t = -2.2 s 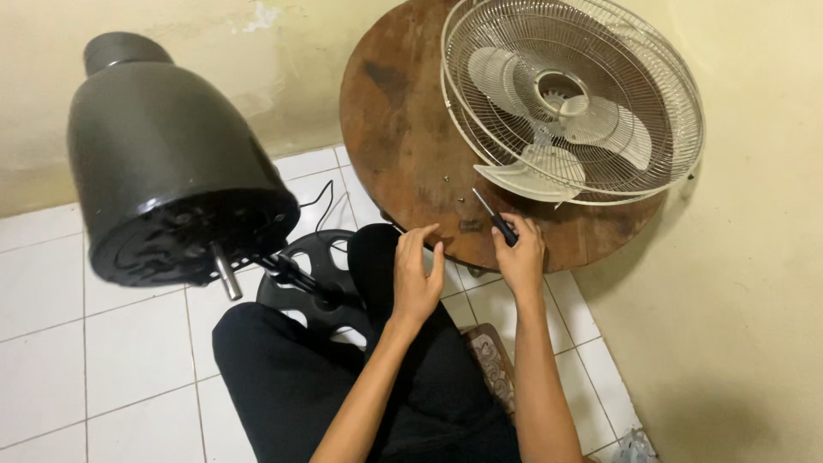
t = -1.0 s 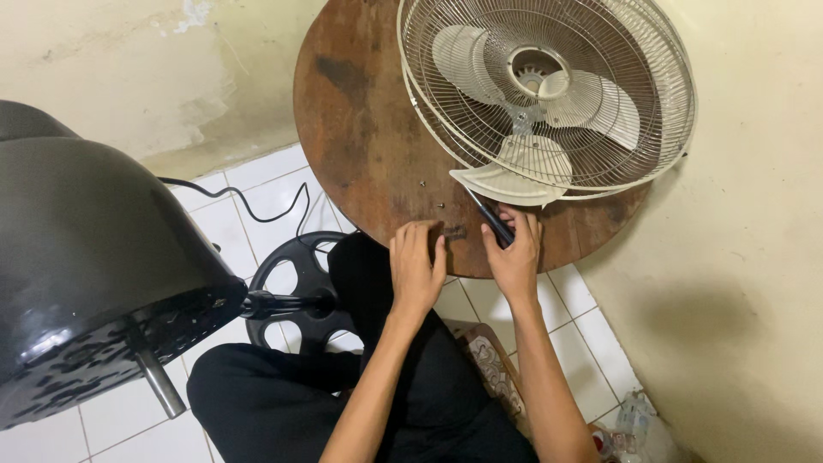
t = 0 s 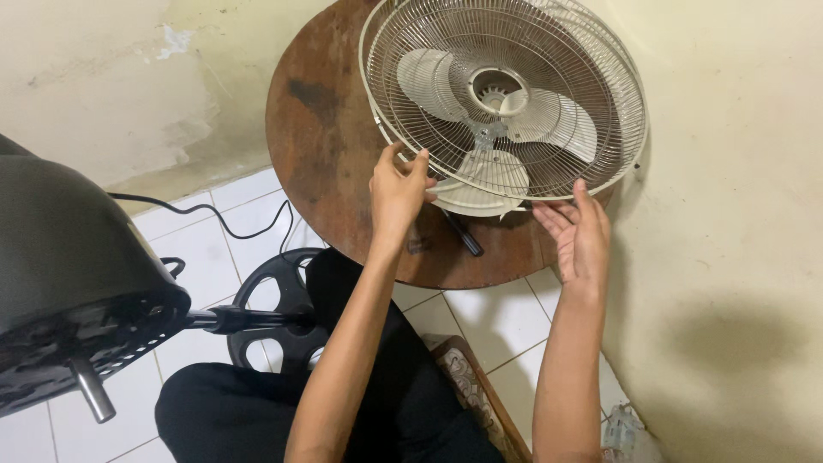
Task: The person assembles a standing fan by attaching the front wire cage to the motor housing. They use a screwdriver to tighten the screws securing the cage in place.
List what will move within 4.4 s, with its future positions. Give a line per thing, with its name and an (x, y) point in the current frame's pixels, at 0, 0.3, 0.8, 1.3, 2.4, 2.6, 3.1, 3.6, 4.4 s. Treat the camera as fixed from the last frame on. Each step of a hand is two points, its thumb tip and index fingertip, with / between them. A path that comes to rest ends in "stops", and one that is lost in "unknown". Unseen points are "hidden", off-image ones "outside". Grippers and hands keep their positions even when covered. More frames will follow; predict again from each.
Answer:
round wire fan cage with open center ring: (502, 93) (500, 86) (516, 46) (477, 96) (372, 276) (349, 302) (213, 360) (107, 406) (50, 404)
left hand: (423, 155)/(404, 145) (432, 152)/(434, 151) (427, 167)/(424, 150) (353, 240)/(339, 208) outside outside outside outside outside
right hand: (580, 185)/(567, 187) (564, 193)/(569, 182) (577, 197)/(597, 166) (562, 277)/(581, 222) (559, 327)/(545, 276) (531, 325)/(522, 274) (472, 285)/(447, 258) (425, 281)/(378, 275) (384, 281)/(352, 248)

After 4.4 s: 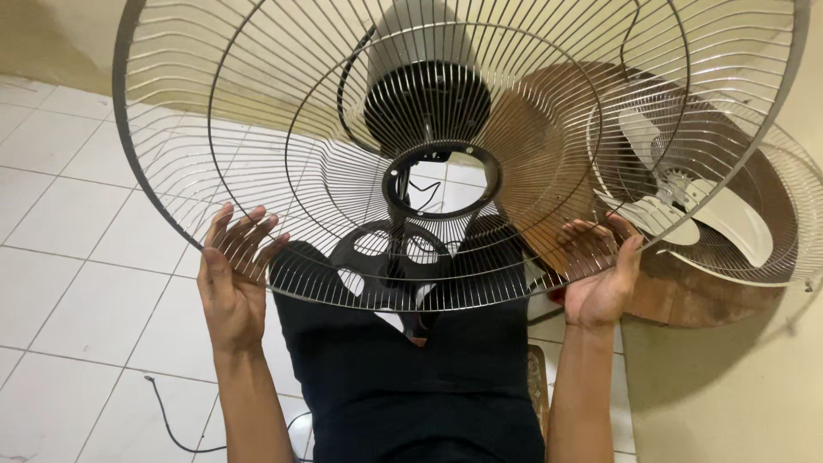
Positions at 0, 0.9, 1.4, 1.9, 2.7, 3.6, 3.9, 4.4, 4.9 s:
round wire fan cage with open center ring: (442, 177) (439, 96) (441, 94) (428, 107) stops
left hand: (203, 249)/(232, 207) (166, 166)/(213, 125) (170, 165)/(219, 124) (179, 175)/(227, 139) (201, 194)/(243, 159) (221, 204)/(254, 167) (222, 201)/(259, 168) (227, 204)/(268, 174) (231, 201)/(272, 175)
right hand: (642, 236)/(613, 214) (647, 169)/(617, 145) (642, 166)/(613, 145) (621, 170)/(592, 152) (637, 159)/(608, 140) (644, 142)/(616, 124) (647, 137)/(620, 120) (653, 132)/(624, 117) (652, 131)/(627, 118)

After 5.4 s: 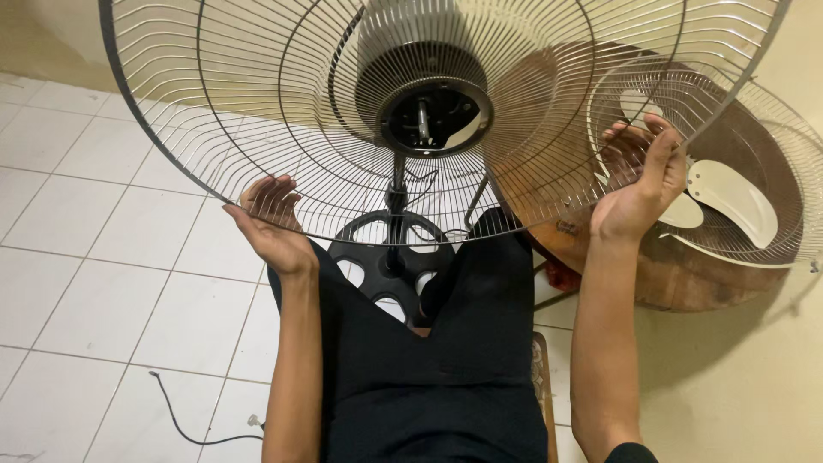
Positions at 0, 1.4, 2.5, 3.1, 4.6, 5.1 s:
black-handled screwdriver: (615, 252) (615, 252) (615, 252) (619, 261) (498, 176) (499, 175)
round wire fan cage with open center ring: (433, 114) (669, 207) (686, 189) stops
left hand: (224, 211)/(269, 182) (570, 158)/(563, 147) (597, 148)/(586, 137) (563, 268)/(567, 263) (463, 94)/(475, 61) (460, 97)/(470, 64)
right hand: (674, 134)/(647, 121) (804, 292)/(810, 269) (778, 325)/(788, 322) (611, 275)/(623, 272) (507, 212)/(513, 196) (510, 213)/(518, 196)

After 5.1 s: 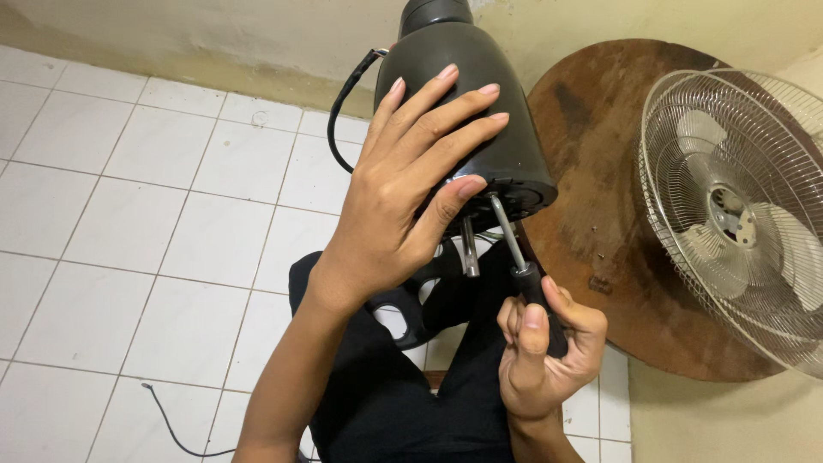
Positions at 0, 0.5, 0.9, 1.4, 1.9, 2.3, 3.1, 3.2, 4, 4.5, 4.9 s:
black-handled screwdriver: (526, 275) (526, 274) (529, 278) (530, 274) (531, 272) (529, 273) (531, 266) (534, 267) (543, 259) stops
left hand: (482, 178)/(501, 122) (484, 172)/(501, 115) (480, 173)/(497, 116) (482, 171)/(496, 112) (479, 166)/(493, 112) (472, 165)/(488, 111) (561, 286)/(545, 299) (561, 264)/(557, 286) (535, 261)/(550, 275) (519, 249)/(576, 251) (522, 247)/(548, 222)
right hand: (534, 310)/(547, 290) (533, 307)/(543, 283) (532, 314)/(542, 295) (531, 307)/(547, 288) (541, 319)/(548, 288) (531, 311)/(542, 283) (539, 314)/(571, 290) (554, 320)/(580, 285) (591, 308)/(547, 309) (603, 316)/(535, 307) (562, 329)/(573, 291)

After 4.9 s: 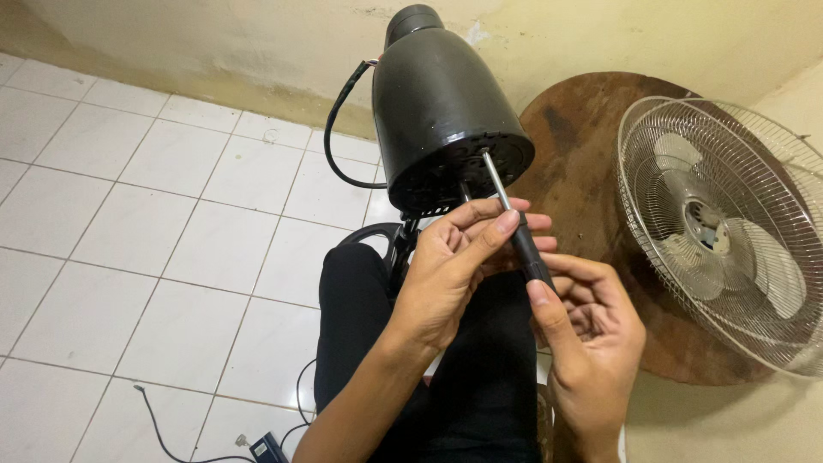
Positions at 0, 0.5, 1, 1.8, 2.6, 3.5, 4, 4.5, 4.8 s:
black-handled screwdriver: (518, 226) (510, 231) (518, 235) (506, 229) (499, 231) (503, 250) (494, 244) (486, 248) (493, 247)
left hand: (500, 214)/(523, 202) (486, 192)/(508, 179) (473, 166)/(501, 163) (443, 156)/(485, 154) (465, 166)/(487, 153) (465, 172)/(482, 170) (466, 170)/(490, 169) (463, 172)/(485, 173) (465, 172)/(484, 174)
right hand: (534, 288)/(544, 259) (558, 274)/(529, 274) (530, 287)/(547, 271) (507, 282)/(526, 255) (516, 295)/(536, 277) (519, 303)/(537, 272) (524, 292)/(505, 294) (516, 297)/(478, 307) (535, 293)/(500, 288)

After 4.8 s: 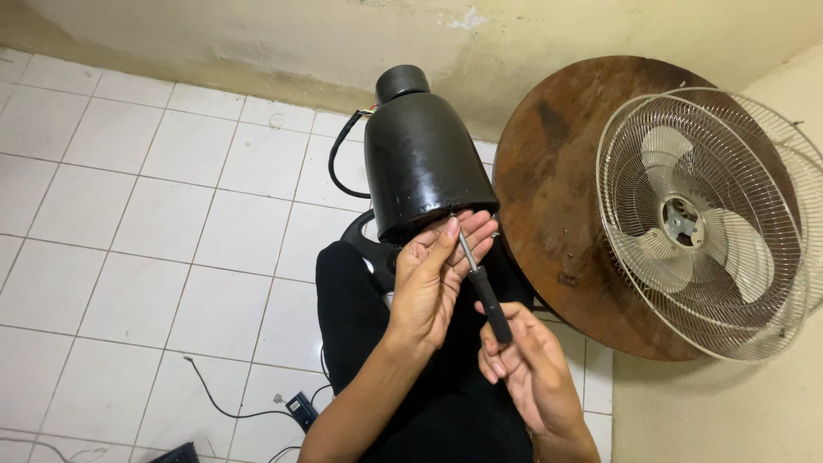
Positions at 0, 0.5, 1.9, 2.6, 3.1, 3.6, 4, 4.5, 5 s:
right hand: (517, 325)/(487, 316) (497, 329)/(510, 314) (486, 314)/(507, 303) (511, 315)/(497, 310) (512, 317)/(479, 310) (486, 328)/(495, 312) (501, 316)/(470, 312) (486, 333)/(508, 309) (499, 318)/(480, 311)

